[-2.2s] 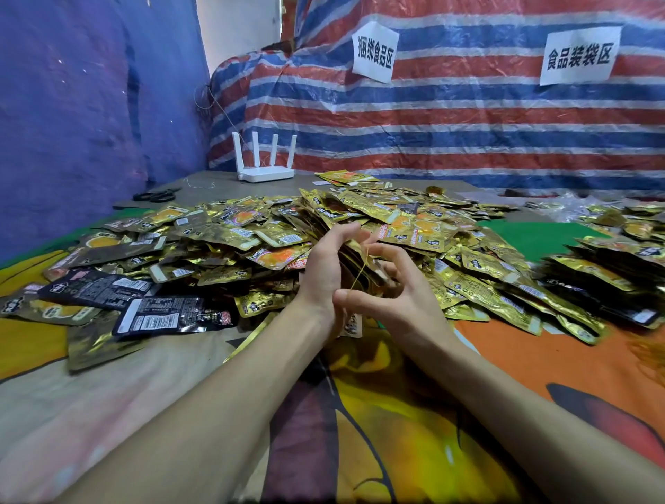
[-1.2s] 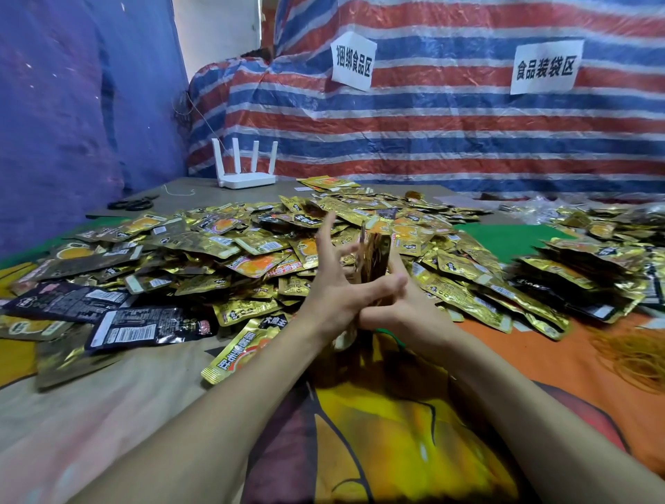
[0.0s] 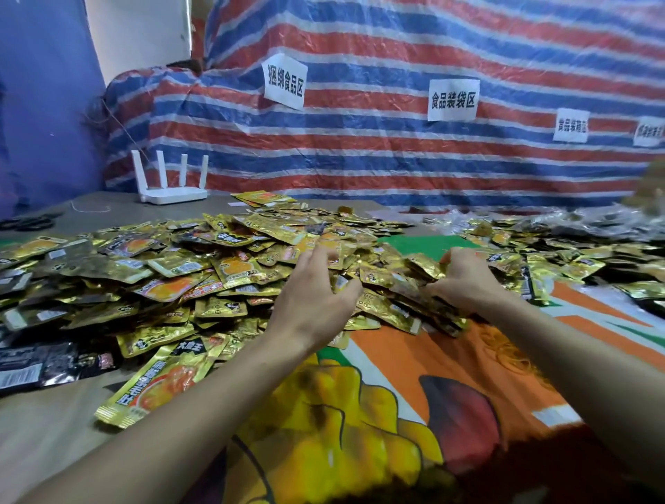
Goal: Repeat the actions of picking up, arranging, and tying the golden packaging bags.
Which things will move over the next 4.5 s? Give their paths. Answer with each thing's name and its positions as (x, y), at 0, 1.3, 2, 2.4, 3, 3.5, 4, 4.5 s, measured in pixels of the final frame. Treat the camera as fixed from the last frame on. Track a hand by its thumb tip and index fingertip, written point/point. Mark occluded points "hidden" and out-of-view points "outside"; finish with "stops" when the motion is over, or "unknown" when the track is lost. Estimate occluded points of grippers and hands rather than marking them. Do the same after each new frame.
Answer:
bundle of golden snack packets: hidden hidden (276, 271) (284, 256) (247, 263) (246, 285) (261, 268) (267, 280)
left hand: (360, 275)/(342, 252) (266, 307)/(251, 233) (263, 290)/(264, 264) (269, 257)/(267, 249) (215, 245)/(203, 241) (248, 302)/(234, 275) (217, 245)/(215, 237) (242, 267)/(247, 249)
right hand: (418, 289)/(442, 270) (287, 299)/(303, 236) (294, 296)/(294, 263) (312, 265)/(310, 257) (269, 229)/(276, 234) (244, 262)/(244, 271) (284, 234)/(292, 223) (277, 247)/(267, 257)

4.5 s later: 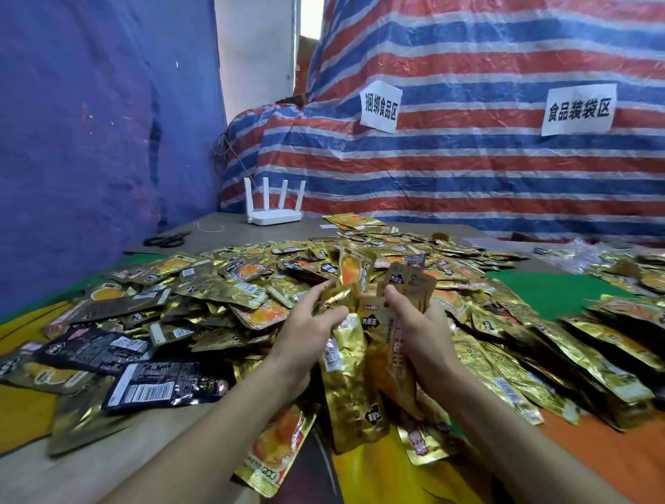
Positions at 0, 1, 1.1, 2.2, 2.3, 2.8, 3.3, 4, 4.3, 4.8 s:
bundle of golden snack packets: (374, 322) (362, 281) (353, 282) (379, 303) (370, 302) (370, 301) (365, 312) (383, 323) (339, 303) (338, 288)
left hand: (349, 305)/(356, 287) (340, 272)/(330, 239) (337, 266)/(329, 233) (361, 298)/(356, 323) (359, 279)/(354, 285) (392, 297)/(364, 254) (397, 350)/(376, 308) (403, 361)/(388, 295) (366, 313)/(368, 290) (385, 300)/(370, 278)
right hand: (386, 286)/(374, 296) (381, 291)/(370, 276) (367, 307)/(359, 304) (382, 282)/(377, 298) (370, 289)/(366, 305) (360, 283)/(345, 296) (396, 278)/(353, 274) (368, 275)/(358, 295) (404, 259)/(364, 279) (359, 297)/(330, 285)

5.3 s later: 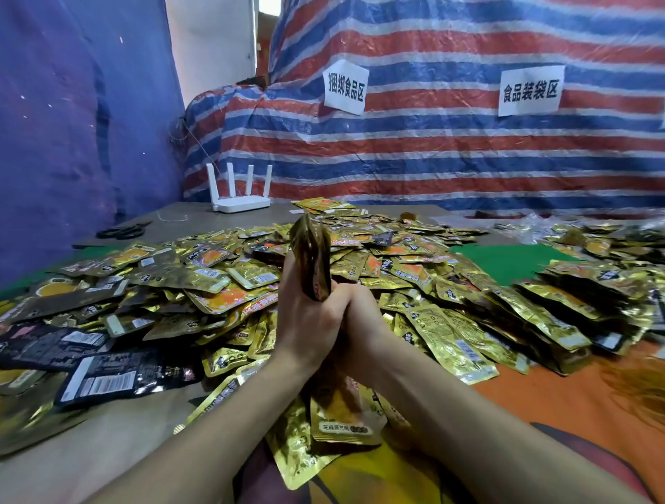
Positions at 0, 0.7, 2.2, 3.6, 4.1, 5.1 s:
bundle of golden snack packets: (315, 268) (395, 306) (331, 290) (311, 303) (302, 297) (256, 254)
thin yellow rubber band: hidden (623, 367) (382, 297) (348, 294) (346, 288) (319, 288)
left hand: (343, 286)/(337, 263) (405, 343)/(406, 311) (357, 311)/(380, 309) (332, 310)/(348, 295) (327, 307)/(333, 296) (288, 250)/(280, 232)
right hand: (315, 282)/(309, 292) (620, 366)/(627, 366) (383, 297)/(394, 315) (369, 273)/(359, 270) (349, 281)/(340, 260) (334, 300)/(305, 285)

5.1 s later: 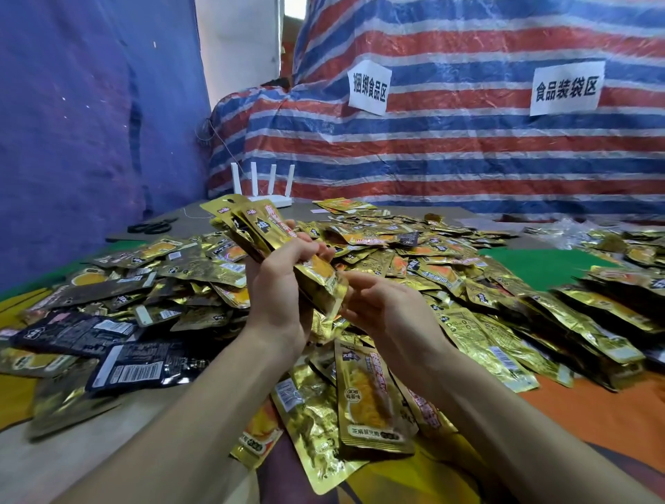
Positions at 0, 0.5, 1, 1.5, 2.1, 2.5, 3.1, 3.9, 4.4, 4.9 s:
bundle of golden snack packets: (283, 249) (268, 252) (304, 257) (327, 256) (334, 265) (319, 289) (343, 305) (366, 285) (621, 272) (602, 304)
thin yellow rubber band: (345, 286) (340, 289) (341, 280) (340, 277) (350, 276) (333, 294) (353, 294) hidden hidden hidden
left hand: (315, 245)/(307, 227) (308, 239)/(299, 230) (331, 231)/(352, 254) (315, 226)/(355, 247) (353, 244)/(369, 260) (318, 269)/(313, 249) (352, 292)/(358, 274) (392, 284)/(357, 231) (492, 327)/(486, 288) (436, 326)/(434, 302)
right hand: (360, 299)/(331, 282) (318, 312)/(328, 263) (322, 307)/(337, 248) (312, 306)/(339, 258) (342, 303)/(351, 255) (325, 329)/(333, 275) (348, 312)/(350, 261) (357, 343)/(352, 273) (550, 290)/(594, 265) (532, 286)/(554, 262)

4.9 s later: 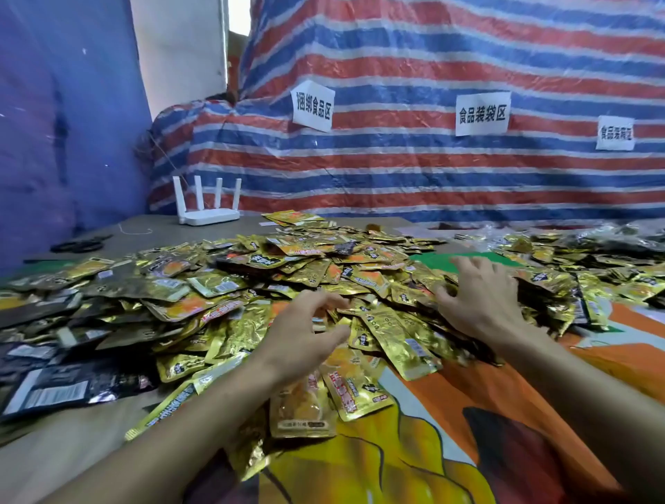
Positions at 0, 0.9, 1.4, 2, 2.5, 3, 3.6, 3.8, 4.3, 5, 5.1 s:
bundle of golden snack packets: hidden hidden (302, 262) (307, 290) (302, 285) (293, 292) (300, 267) (299, 268) (298, 280) (290, 297) (294, 298)
left hand: (352, 324)/(351, 303) (222, 302)/(231, 286) (252, 251)/(238, 260) (300, 288)/(289, 274) (311, 330)/(297, 303) (285, 336)/(279, 272) (288, 318)/(288, 254) (291, 325)/(289, 259) (304, 328)/(284, 275) (307, 336)/(291, 280) (311, 338)/(300, 288)
right hand: (435, 285)/(454, 263) (343, 327)/(353, 322) (360, 280)/(362, 290) (325, 261)/(313, 275) (283, 297)/(287, 297) (260, 307)/(260, 302) (285, 258)/(274, 262) (278, 257)/(269, 265) (276, 292)/(268, 286) (299, 288)/(276, 290) (299, 298)/(278, 291)

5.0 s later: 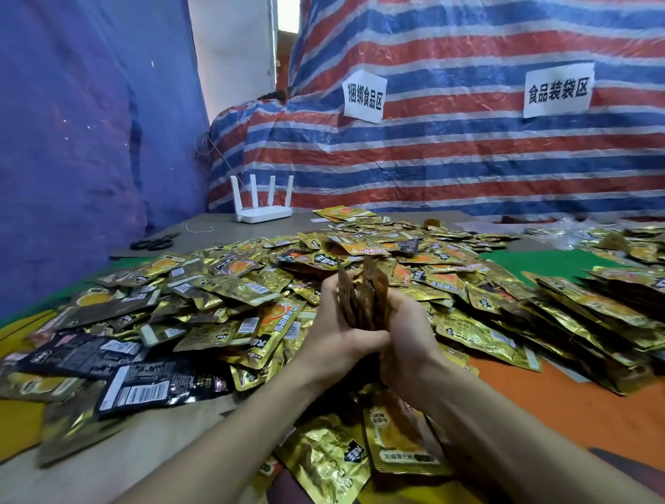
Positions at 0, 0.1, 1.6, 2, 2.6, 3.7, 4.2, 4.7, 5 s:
bundle of golden snack packets: (364, 301) (369, 302) (429, 324) (462, 344) (520, 379) (406, 290) (339, 295) (332, 306) (339, 317)
thin yellow rubber band: hidden hidden hidden hidden outside (495, 299) (371, 297) (374, 326) (393, 301)
left hand: (388, 347)/(364, 283) (392, 350)/(374, 292) (420, 369)/(426, 320) unknown
right hand: (373, 293)/(346, 293) (373, 303)/(349, 294) (527, 342)/(512, 339) unknown

